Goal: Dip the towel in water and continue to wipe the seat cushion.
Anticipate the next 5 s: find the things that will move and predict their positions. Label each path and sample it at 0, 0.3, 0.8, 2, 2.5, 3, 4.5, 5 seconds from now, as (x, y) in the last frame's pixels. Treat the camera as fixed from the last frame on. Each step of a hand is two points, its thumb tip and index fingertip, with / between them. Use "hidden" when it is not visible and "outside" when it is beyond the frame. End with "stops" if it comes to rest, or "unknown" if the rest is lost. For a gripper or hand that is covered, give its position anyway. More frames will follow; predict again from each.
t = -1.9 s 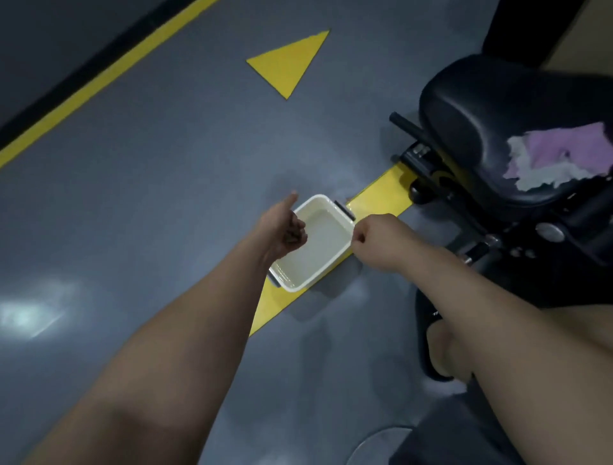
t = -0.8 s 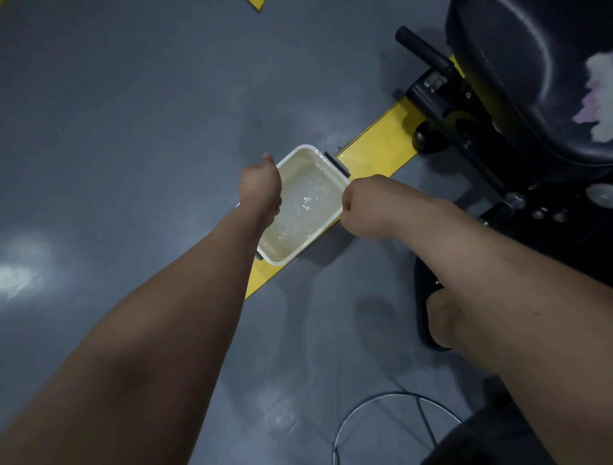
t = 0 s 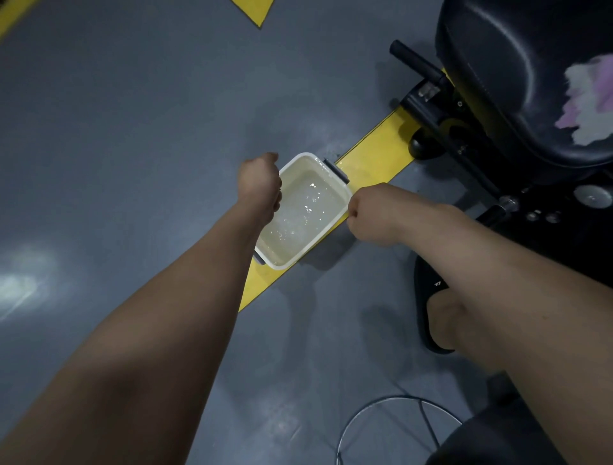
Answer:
small white towel: hidden hidden (326, 136) outside outside outside outside outside
left hand: (275, 163)/(267, 175) (281, 184)/(274, 196) (333, 126)/(333, 138) outside outside outside outside outside
right hand: (360, 215)/(359, 223) (351, 214)/(349, 223) (380, 178)/(372, 183) unknown

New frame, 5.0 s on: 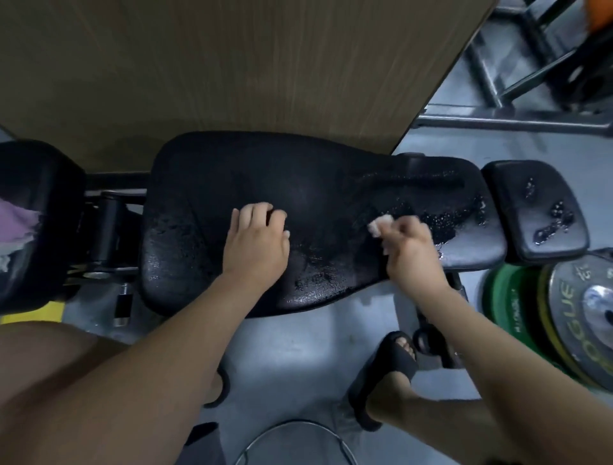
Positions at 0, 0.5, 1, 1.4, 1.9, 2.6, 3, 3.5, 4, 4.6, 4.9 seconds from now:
small white towel: (379, 225) (388, 246) (345, 272) (389, 260) (311, 292) (349, 199) (333, 177) (301, 173) (327, 142) (318, 154) (309, 155)
left hand: (281, 232)/(278, 217) (278, 232)/(276, 215) (278, 233)/(275, 215) (279, 233)/(276, 216) (279, 234)/(277, 217) (282, 233)/(274, 200) stops
right hand: (401, 246)/(378, 232) (398, 264)/(390, 243) (348, 296)/(343, 265) (386, 281)/(391, 254) (316, 316)/(303, 288) (354, 215)/(343, 201) (340, 195)/(328, 177) (316, 187)/(301, 171) (344, 155)/(329, 138) (325, 136)/(328, 140) (317, 151)/(315, 149)

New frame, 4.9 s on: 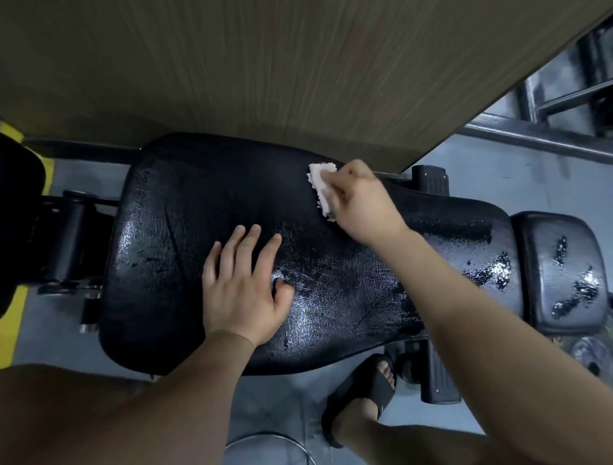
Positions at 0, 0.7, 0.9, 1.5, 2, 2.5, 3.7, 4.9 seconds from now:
small white towel: (323, 186) (304, 146) (345, 160) (393, 179) (378, 175) (387, 181) (324, 281) (336, 308)
left hand: (277, 282)/(270, 236) (276, 281)/(268, 236) (275, 280)/(269, 236) (278, 279)/(269, 235) (278, 279)/(269, 236) (278, 276)/(268, 235) (272, 279)/(271, 242) (190, 319)/(185, 288)
right hand: (333, 185)/(330, 179) (325, 158)/(307, 150) (357, 157)/(354, 168) (397, 180)/(399, 186) (398, 189)/(386, 173) (400, 203)/(386, 180) (334, 311)/(324, 280) (357, 311)/(353, 308)

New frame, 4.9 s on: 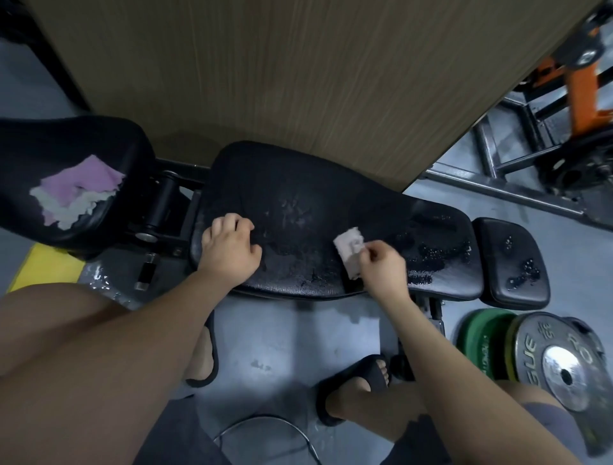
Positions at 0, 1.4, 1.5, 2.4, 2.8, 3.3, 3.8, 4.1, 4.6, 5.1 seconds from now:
small white towel: (350, 249) (292, 177) (264, 219) (253, 198) (230, 164) (196, 206) (330, 256) (315, 275) (393, 275) (444, 283)
left hand: (253, 244)/(250, 226) (238, 235)/(236, 211) (238, 236)/(235, 212) (206, 244)/(191, 213) (200, 245)/(188, 224) (156, 239)/(163, 221) (256, 252)/(261, 233) (275, 268)/(279, 246) (351, 272)/(355, 246) (366, 278)/(366, 245)
right hand: (364, 249)/(361, 250) (309, 191)/(293, 180) (286, 230)/(265, 217) (265, 210)/(247, 195) (244, 179)/(221, 159) (215, 217)/(188, 214) (343, 275)/(325, 255) (332, 307)/(311, 276) (404, 297)/(389, 275) (442, 308)/(437, 282)

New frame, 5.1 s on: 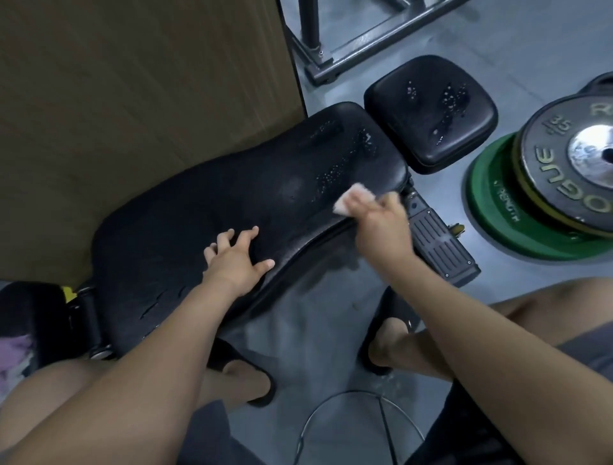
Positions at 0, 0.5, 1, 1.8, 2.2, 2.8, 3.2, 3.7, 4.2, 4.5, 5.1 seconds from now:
small white towel: (352, 199) (301, 239) (343, 240) (291, 268) (284, 286) (279, 287) (338, 237) (378, 209) (395, 205) (406, 194) (405, 191)
left hand: (271, 258)/(255, 226) (272, 258)/(254, 228) (271, 257)/(255, 227) (270, 271)/(260, 225) (269, 270)/(259, 225) (269, 270)/(259, 224) (267, 269)/(257, 224) (300, 242)/(274, 199) (301, 243)/(282, 200) stops
right hand: (369, 225)/(346, 205) (310, 254)/(296, 240) (347, 239)/(356, 227) (298, 260)/(303, 261) (293, 269)/(295, 277) (288, 283)/(290, 283) (347, 231)/(346, 238) (396, 205)/(396, 202) (407, 210)/(407, 203) (414, 189)/(410, 190) (411, 180)/(404, 170)

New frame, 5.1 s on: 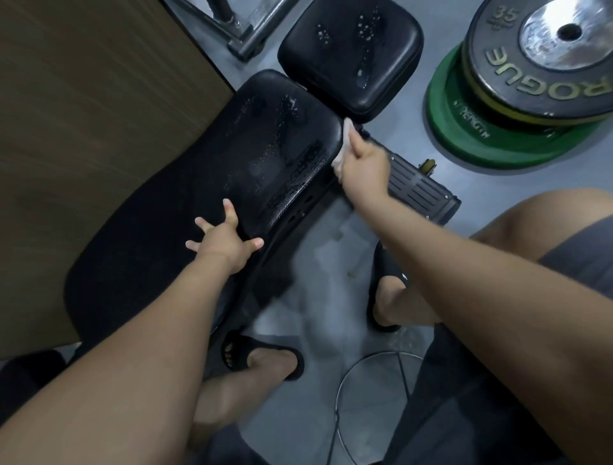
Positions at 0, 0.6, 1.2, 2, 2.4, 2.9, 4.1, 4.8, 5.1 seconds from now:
small white towel: (344, 149) (271, 190) (301, 135) (272, 173) (252, 168) (230, 157) (217, 220) (197, 247) (177, 215)
left hand: (259, 238)/(224, 198) (259, 237)/(224, 197) (256, 238)/(223, 203) (229, 225)/(181, 204) (221, 223)/(177, 207) (220, 220)/(176, 206) (211, 256)/(171, 227) (171, 272)/(152, 250) (162, 282)/(145, 257)
right hand: (345, 135)/(336, 127) (297, 208)/(274, 188) (317, 150)/(306, 136) (289, 178)/(274, 170) (266, 167)/(251, 163) (243, 154)/(228, 153) (226, 206)/(213, 216) (214, 239)/(195, 246) (193, 207)/(176, 212)

